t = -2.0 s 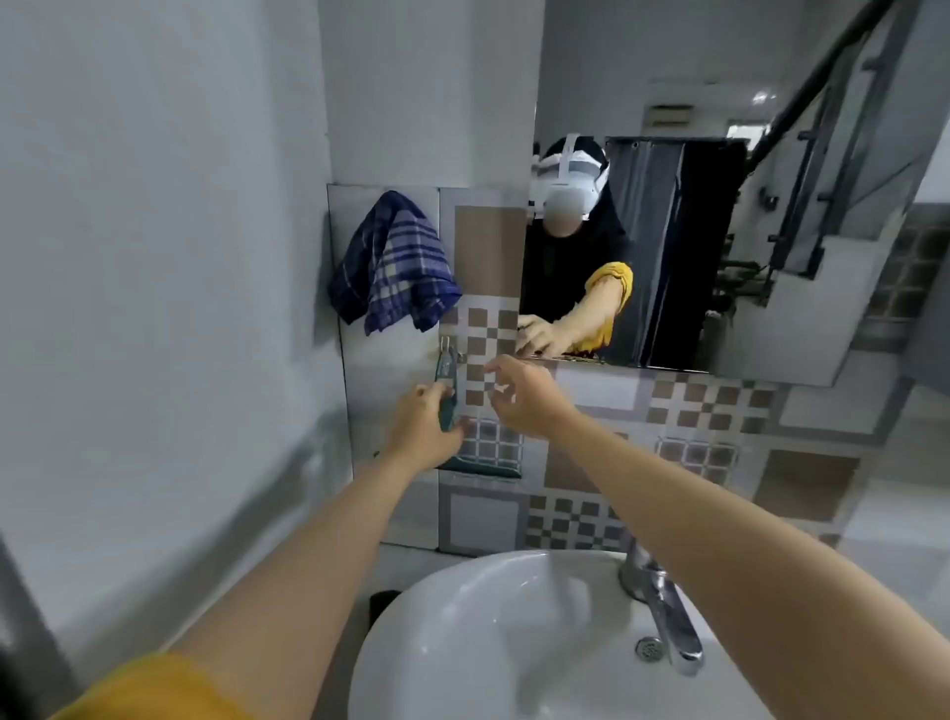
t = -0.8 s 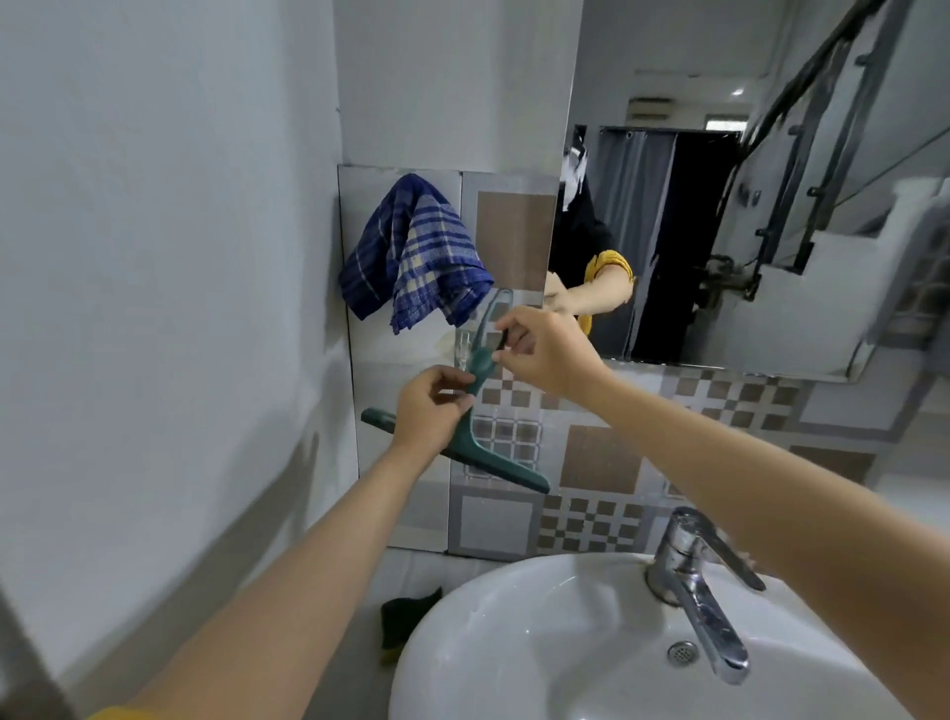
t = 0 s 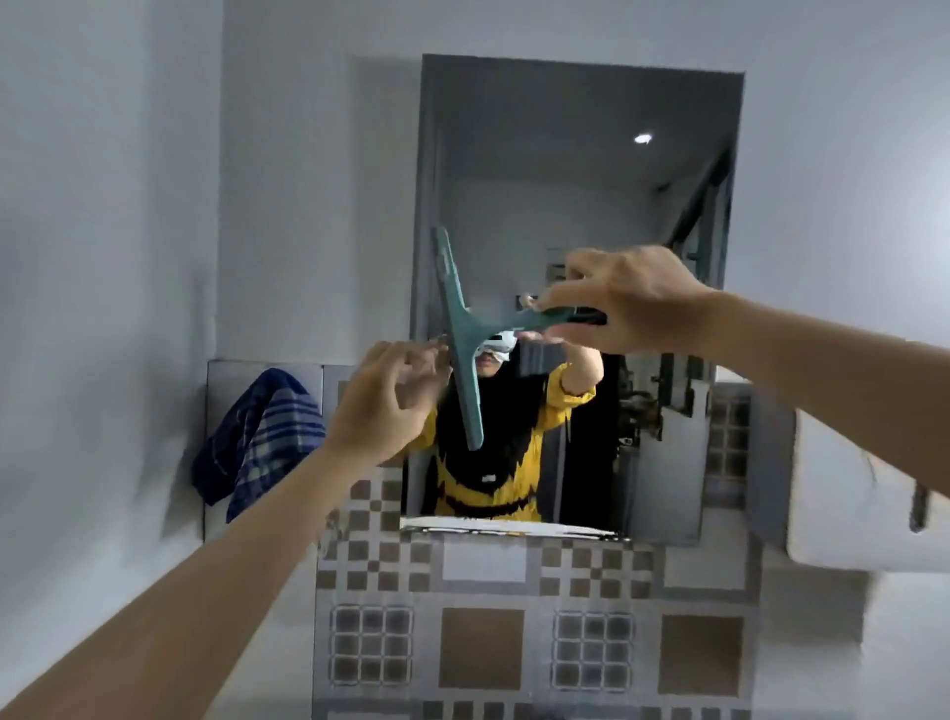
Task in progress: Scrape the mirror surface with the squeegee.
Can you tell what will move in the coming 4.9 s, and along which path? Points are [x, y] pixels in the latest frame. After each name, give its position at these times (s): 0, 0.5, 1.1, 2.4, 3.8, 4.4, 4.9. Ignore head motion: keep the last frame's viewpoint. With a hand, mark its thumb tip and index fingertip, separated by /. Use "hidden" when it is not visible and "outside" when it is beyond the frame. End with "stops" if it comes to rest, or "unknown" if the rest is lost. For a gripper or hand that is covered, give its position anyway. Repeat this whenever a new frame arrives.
teal squeegee: [487, 324] [463, 122] [492, 128] [675, 204] [496, 246] [653, 257] [661, 297]
left hand: [434, 388]/[429, 361] [417, 369]/[414, 285] [417, 371]/[414, 284] [417, 376]/[411, 284] [416, 414]/[408, 339] stops
right hand: [552, 333]/[542, 309] [507, 117]/[503, 94] [530, 127]/[527, 109] [669, 232]/[675, 231] [531, 288]/[535, 259] [696, 306]/[698, 283] [658, 340]/[667, 336]

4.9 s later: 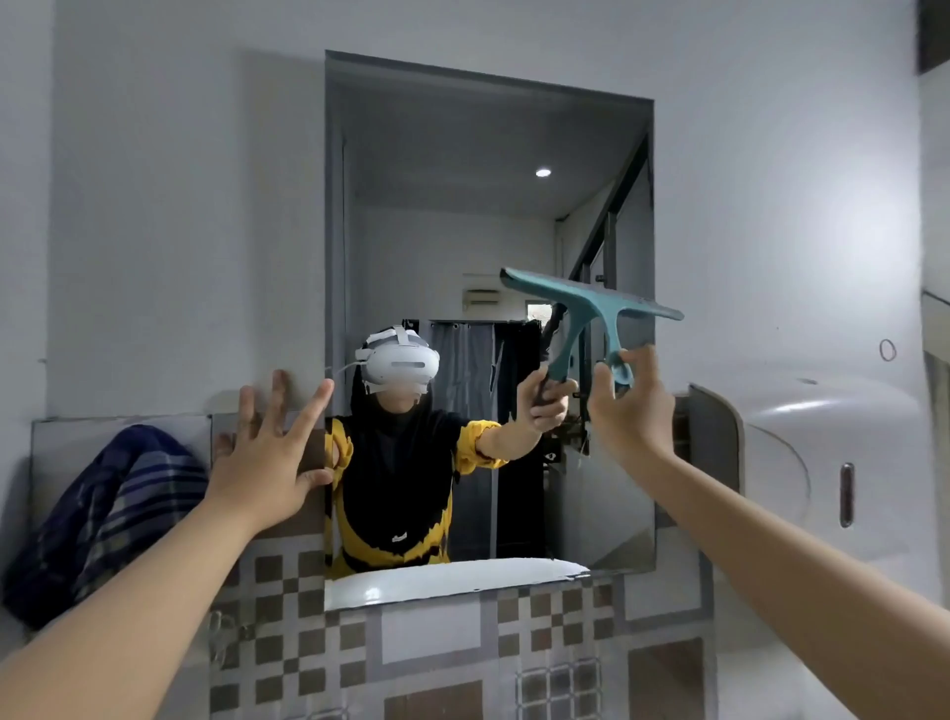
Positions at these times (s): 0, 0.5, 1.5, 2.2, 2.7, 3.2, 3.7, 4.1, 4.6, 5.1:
teal squeegee: [609, 316] [523, 331] [439, 371] [581, 385] [607, 425] [520, 451] [386, 466] [417, 462] [545, 464] [620, 505]
left hand: [334, 470]/[324, 377] [339, 467]/[322, 380] [341, 534]/[322, 445] [337, 536]/[318, 445] [338, 535]/[321, 442] [335, 610]/[327, 503] [331, 608]/[321, 509] [329, 618]/[325, 531] [332, 607]/[323, 533] [343, 604]/[324, 541]
right hand: [606, 363]/[614, 357] [500, 345]/[515, 353] [481, 430]/[483, 395] [626, 447]/[626, 413] [621, 493]/[632, 485] [482, 484]/[502, 490] [351, 540]/[374, 524] [445, 544]/[453, 507] [595, 530]/[593, 494] [654, 584]/[658, 555]

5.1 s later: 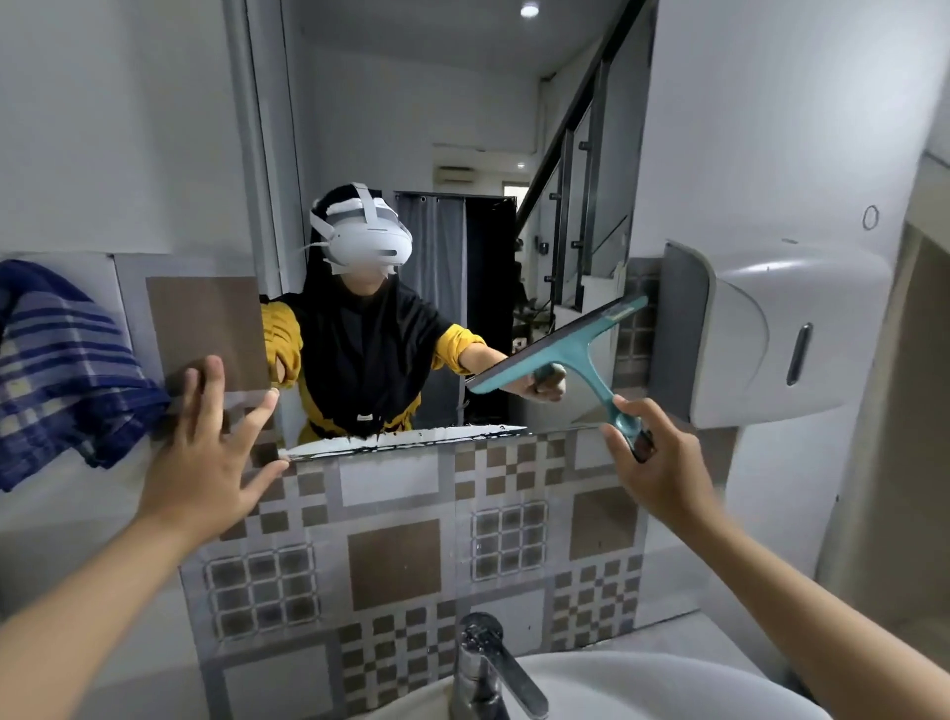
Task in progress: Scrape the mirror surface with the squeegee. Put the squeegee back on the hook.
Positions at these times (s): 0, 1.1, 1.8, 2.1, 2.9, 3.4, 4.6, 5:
teal squeegee: [580, 364] [516, 433] [392, 450] [391, 476] [383, 505] [279, 548] [190, 628] [208, 614]
left hand: [296, 454]/[273, 398] [282, 466]/[271, 394] [227, 486]/[231, 386] [219, 477]/[231, 384] [245, 494]/[245, 402] [290, 599]/[297, 582] [162, 604]/[142, 572] [153, 615]/[152, 598]
right hand: [605, 435]/[613, 409] [479, 462]/[485, 469] [326, 523]/[341, 521] [332, 560]/[349, 556] [348, 581]/[365, 574] [316, 651]/[311, 578] [160, 489]/[181, 446] [167, 484]/[179, 463]

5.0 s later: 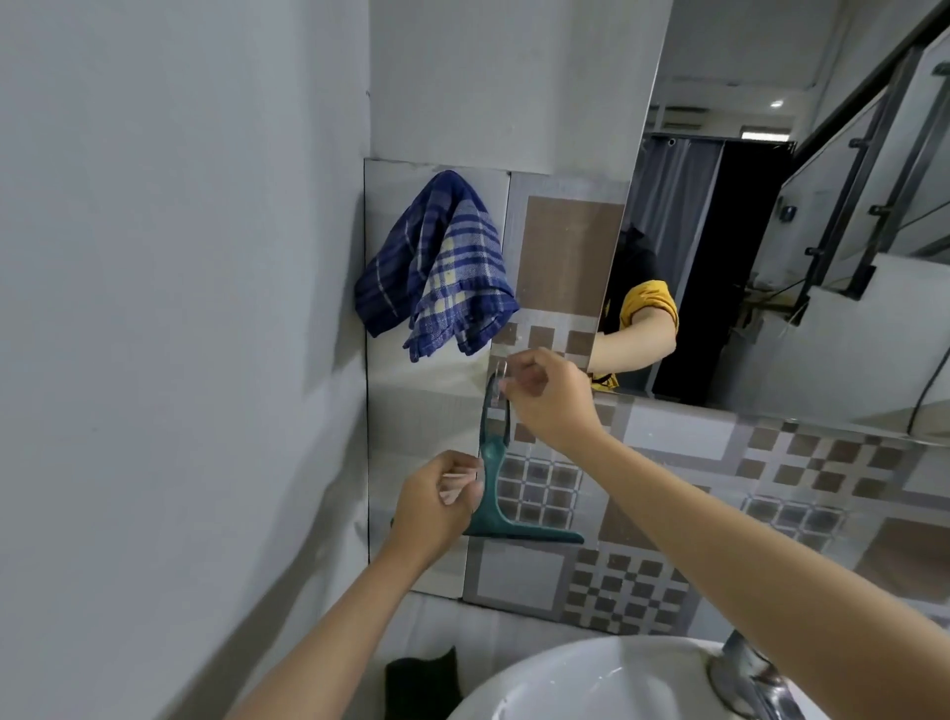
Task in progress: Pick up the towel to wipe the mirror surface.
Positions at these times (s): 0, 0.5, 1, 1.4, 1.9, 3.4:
blue plaid towel: [436, 267] [436, 267] [475, 247] [506, 274] [645, 349] outside
left hand: [483, 479]/[482, 467] [432, 301]/[415, 279] [452, 262]/[471, 243] [431, 181]/[454, 150] [654, 276]/[697, 207] outside
right hand: [502, 380]/[508, 365] [466, 195]/[485, 176] [449, 175]/[437, 139] [515, 174]/[512, 141] [830, 300]/[857, 229] outside

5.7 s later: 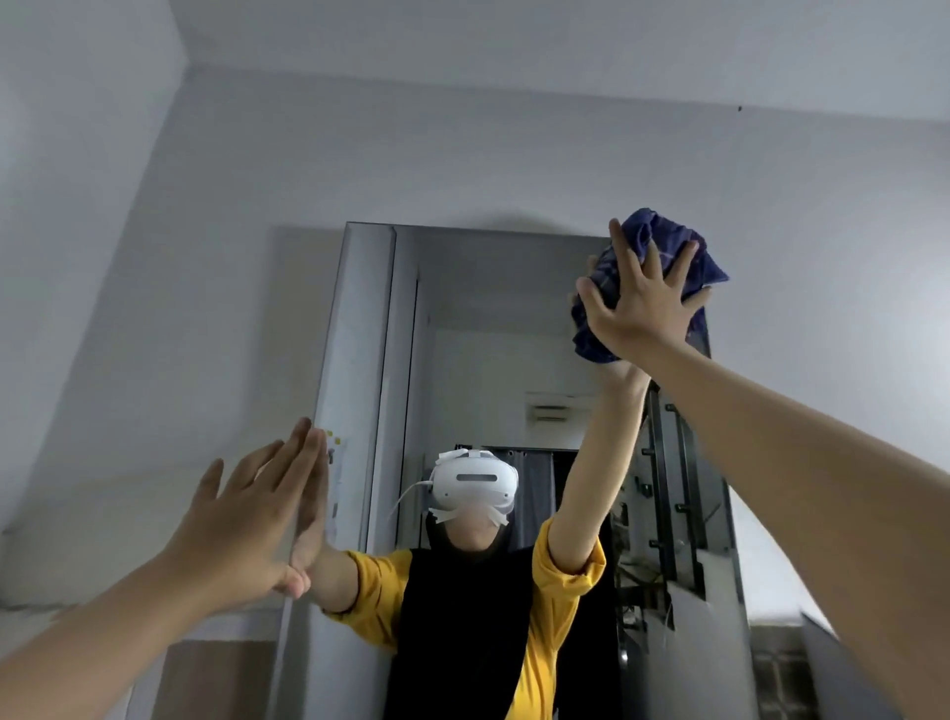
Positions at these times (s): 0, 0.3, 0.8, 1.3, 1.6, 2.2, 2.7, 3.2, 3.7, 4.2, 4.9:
blue plaid towel: [650, 275] [488, 274] [363, 329] [622, 364] [678, 416] [475, 401] [376, 457] [586, 497] [673, 562] [444, 525] [403, 622]
left hand: [320, 604]/[310, 413] [322, 580]/[307, 420] [309, 582]/[309, 428] [311, 582]/[303, 430] [309, 580]/[302, 432] [306, 600]/[303, 475] [294, 692]/[286, 535] [293, 706]/[287, 536] [297, 710]/[284, 559] outside/[275, 655] outside/[268, 674]
right hand: [583, 277]/[617, 221] [421, 287]/[436, 225] [314, 363]/[294, 299] [561, 380]/[579, 316] [624, 401]/[672, 355] [405, 419]/[421, 355] [325, 521]/[307, 450] [540, 551]/[521, 471] [604, 554]/[654, 492] [359, 572]/[379, 492] outside/[341, 654]

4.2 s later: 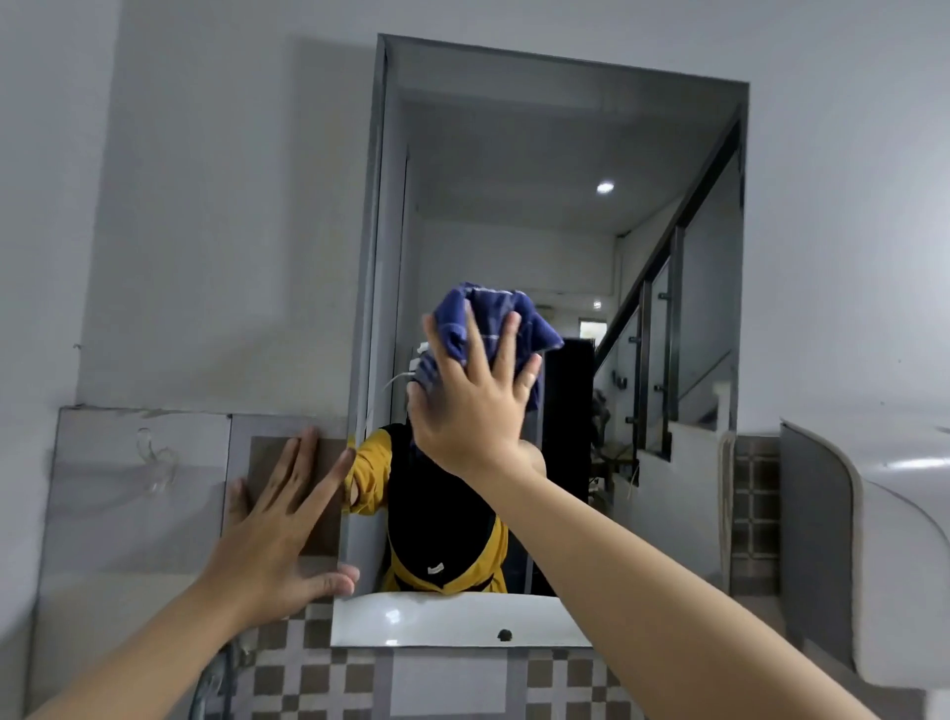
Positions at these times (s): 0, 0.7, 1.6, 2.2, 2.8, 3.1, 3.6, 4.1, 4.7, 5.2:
blue plaid towel: [488, 349] [451, 428] [678, 477] [455, 430] [462, 462] [630, 461] [665, 537] [430, 520] [586, 567] [671, 607]
left hand: [369, 584]/[344, 450] [361, 575]/[339, 464] [364, 581]/[344, 468] [353, 585]/[335, 484] [339, 623]/[334, 530] [339, 629]/[335, 531] [341, 626]/[339, 529] [336, 633]/[333, 531] stops
right hand: [413, 386]/[428, 319] [436, 499]/[400, 451] [617, 481]/[658, 428] [379, 468]/[393, 410] [437, 531]/[405, 481] [583, 510]/[578, 443] [603, 542]/[644, 486] [368, 566]/[372, 513] [551, 630]/[530, 575] [606, 617]/[654, 564]

